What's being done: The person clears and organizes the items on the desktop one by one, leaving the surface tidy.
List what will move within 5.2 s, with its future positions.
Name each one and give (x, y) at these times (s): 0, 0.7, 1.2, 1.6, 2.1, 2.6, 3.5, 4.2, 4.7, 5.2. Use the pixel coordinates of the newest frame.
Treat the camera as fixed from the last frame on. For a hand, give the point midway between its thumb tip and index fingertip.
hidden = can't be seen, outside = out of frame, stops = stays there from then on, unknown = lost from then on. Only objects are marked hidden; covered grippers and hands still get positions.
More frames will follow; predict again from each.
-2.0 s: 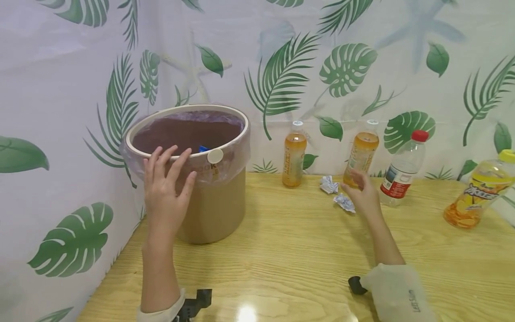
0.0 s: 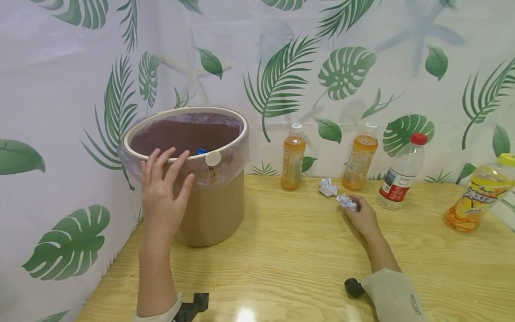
crumpled white paper ball: (347, 202) (342, 193) (335, 186) (326, 181) (312, 171) (296, 154) (265, 131) (240, 129) (222, 127) (218, 130)
right hand: (348, 197) (343, 189) (335, 182) (327, 179) (312, 169) (298, 154) (271, 133) (248, 133) (233, 132) (228, 134)

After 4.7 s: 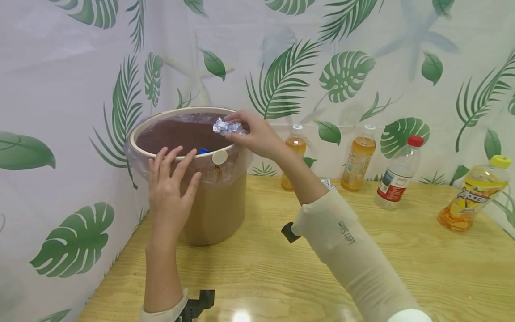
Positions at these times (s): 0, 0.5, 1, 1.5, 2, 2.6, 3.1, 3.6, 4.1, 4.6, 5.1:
right hand: (238, 132) (233, 133) (233, 133) (233, 133) (233, 132) (247, 132) (298, 137) (325, 156) (329, 175) (330, 183) (330, 185)

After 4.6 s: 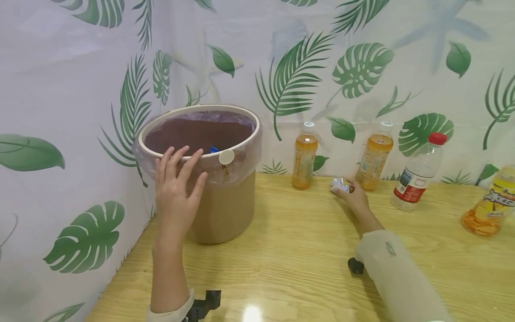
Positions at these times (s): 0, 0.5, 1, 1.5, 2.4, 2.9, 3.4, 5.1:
crumpled white paper ball: (340, 186) (338, 186) (338, 187) (334, 185) (326, 177) (322, 173) (315, 170) (278, 133)
right hand: (342, 182) (342, 185) (343, 186) (339, 184) (335, 176) (332, 173) (325, 170) (293, 136)

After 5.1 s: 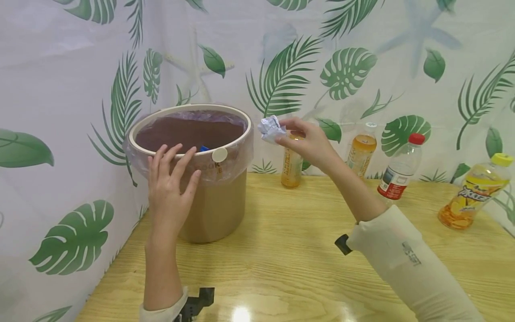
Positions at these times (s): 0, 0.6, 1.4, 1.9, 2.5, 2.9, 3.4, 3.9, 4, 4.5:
crumpled white paper ball: (271, 129) (248, 115) (221, 126) (220, 128) (221, 136) hidden hidden hidden hidden hidden
right hand: (283, 135) (262, 122) (238, 133) (238, 134) (237, 135) (237, 135) (242, 135) (290, 132) (304, 132) (384, 141)

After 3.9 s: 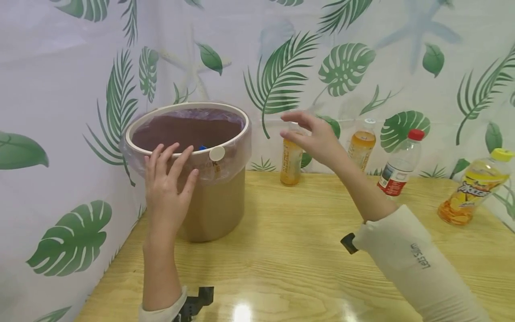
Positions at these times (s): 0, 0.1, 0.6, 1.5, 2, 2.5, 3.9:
yellow-capped iced tea bottle: (475, 188) (475, 188) (475, 188) (475, 188) (475, 188) (478, 188) (459, 188)
right hand: (288, 129) (302, 129) (383, 138) (499, 165) (488, 170) (487, 173) (462, 169)

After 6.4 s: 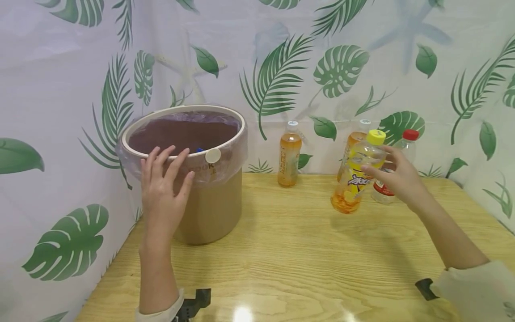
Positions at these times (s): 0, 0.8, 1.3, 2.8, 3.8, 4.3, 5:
yellow-capped iced tea bottle: (358, 174) (340, 169) (332, 162) (316, 111) (285, 98) (257, 107) (235, 115)
right hand: (371, 156) (354, 151) (347, 142) (344, 101) (318, 96) (292, 100) (268, 104)

